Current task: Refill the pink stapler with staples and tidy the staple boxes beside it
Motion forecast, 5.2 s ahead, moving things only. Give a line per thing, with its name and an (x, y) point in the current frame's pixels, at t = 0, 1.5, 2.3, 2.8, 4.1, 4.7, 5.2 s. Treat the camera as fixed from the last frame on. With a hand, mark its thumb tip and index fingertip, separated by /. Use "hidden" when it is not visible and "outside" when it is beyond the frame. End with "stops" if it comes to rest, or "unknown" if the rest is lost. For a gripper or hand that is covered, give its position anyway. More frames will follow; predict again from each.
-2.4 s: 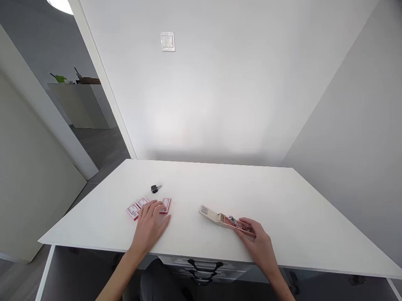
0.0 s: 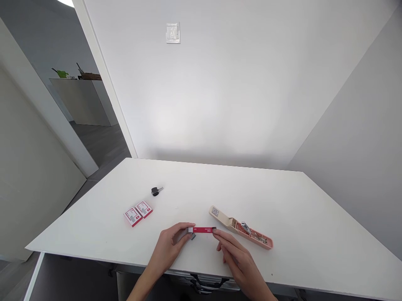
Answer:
red and white staple box: (203, 230) (218, 255) (212, 256) (213, 257) (211, 255) (170, 214) (166, 209)
strip of metal staples: (192, 237) hidden hidden hidden hidden (199, 252) (200, 253)
left hand: (192, 233)/(196, 226) (203, 248)/(201, 244) (204, 251)/(200, 255) (207, 254)/(200, 257) (204, 254)/(197, 253) (165, 215)/(161, 224) (167, 227)/(167, 210)
right hand: (225, 249)/(212, 234) (213, 255)/(206, 242) (212, 250)/(203, 245) (216, 248)/(205, 240) (207, 265)/(203, 248) (211, 255)/(209, 232) (207, 262)/(200, 252)

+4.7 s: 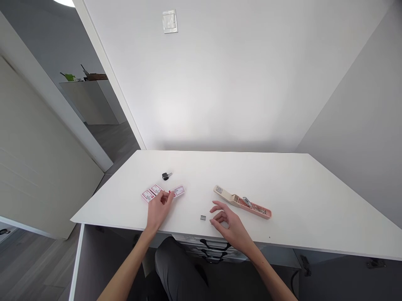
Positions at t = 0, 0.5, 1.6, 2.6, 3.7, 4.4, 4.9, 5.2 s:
red and white staple box: (178, 191) (174, 188) (172, 184) stops
strip of metal staples: (203, 217) (204, 219) (262, 199) (245, 200) (243, 200) hidden hidden hidden
left hand: (174, 192)/(171, 200) (176, 202)/(175, 189) (217, 206)/(226, 191) (216, 207)/(222, 195) (216, 207)/(222, 197) stops
right hand: (213, 219)/(212, 204) (210, 225)/(204, 218) (269, 196)/(258, 197) (252, 188)/(255, 191) (246, 208)/(253, 207) (243, 199)/(249, 199) (240, 200)/(247, 201) (248, 209)/(246, 200)

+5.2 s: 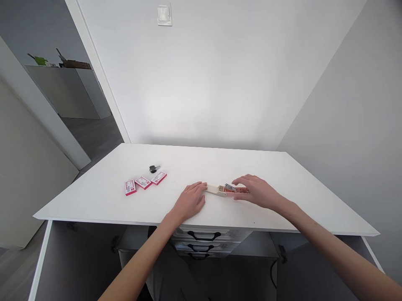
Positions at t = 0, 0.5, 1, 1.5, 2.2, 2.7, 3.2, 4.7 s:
pink stapler: (226, 191) (222, 190) (212, 189) (214, 187) (225, 187) stops
red and white staple box: (143, 182) (143, 182) (143, 182) (143, 182) (143, 182) (145, 181) (156, 173) (187, 180)
red and white staple box: (130, 187) (130, 187) (130, 187) (130, 187) (132, 187) (134, 186) (143, 177) (171, 182)
left hand: (203, 197)/(209, 189) (201, 198)/(206, 184) (203, 198)/(204, 181) (200, 195)/(198, 181) (157, 186)/(148, 175) (147, 187)/(138, 178) (154, 180)/(149, 165) (182, 189)/(181, 174)
right hand: (234, 197)/(233, 189) (236, 183)/(237, 179) (208, 184)/(209, 184) (217, 192)/(220, 191) (244, 185)/(241, 184) (242, 185)/(240, 187) stops

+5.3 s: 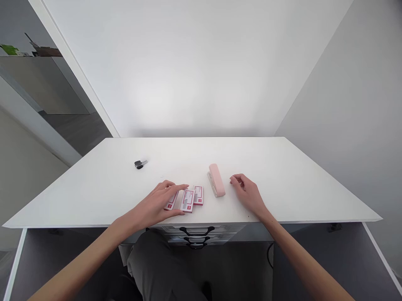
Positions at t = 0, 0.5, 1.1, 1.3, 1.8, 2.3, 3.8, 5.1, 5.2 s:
red and white staple box: (199, 196) (199, 196) (199, 196) (199, 196) (208, 191) (209, 197) stops
red and white staple box: (188, 201) (199, 196) (199, 196) (199, 196) (208, 189) (209, 194) stops
red and white staple box: (171, 201) (185, 188) (200, 191) (199, 191) (208, 181) (208, 185) stops
black-headed key: (139, 164) (139, 164) (139, 164) (139, 164) (139, 164) (139, 164) (205, 172) (205, 176) (205, 176)
left hand: (184, 210)/(189, 187) (201, 203)/(198, 171) (201, 212)/(201, 173) (196, 205)/(195, 174) (207, 193)/(201, 168) (200, 190)/(194, 168) (197, 179)/(206, 170) (130, 191)/(135, 181) (129, 192)/(134, 181)
right hand: (233, 178)/(231, 182) (233, 178)/(231, 182) (227, 182)/(225, 181) (223, 188)/(221, 184) (222, 189)/(220, 187) (222, 188)/(221, 188) (224, 186)/(222, 188) (166, 188)/(178, 176) (171, 183)/(184, 172)

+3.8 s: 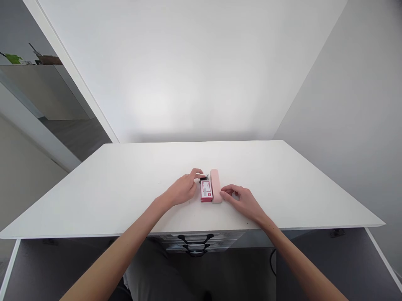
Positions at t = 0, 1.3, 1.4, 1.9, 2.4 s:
pink stapler: (216, 186) (216, 189) (216, 189) (222, 189) (251, 184)
red and white staple box: (207, 201) (207, 201) (207, 201) (216, 203) (243, 198)
red and white staple box: (207, 199) (207, 199) (207, 199) (215, 201) (243, 195)
red and white staple box: (206, 189) (206, 189) (206, 189) (214, 192) (242, 187)
black-headed key: (203, 178) (204, 182) (204, 182) (207, 183) (232, 177)
left hand: (195, 185)/(204, 176) (127, 199)/(132, 188) stops
right hand: (222, 192)/(221, 194) (163, 195)/(176, 182) (169, 189)/(182, 178) (181, 188)/(195, 176) (209, 181)/(218, 171)

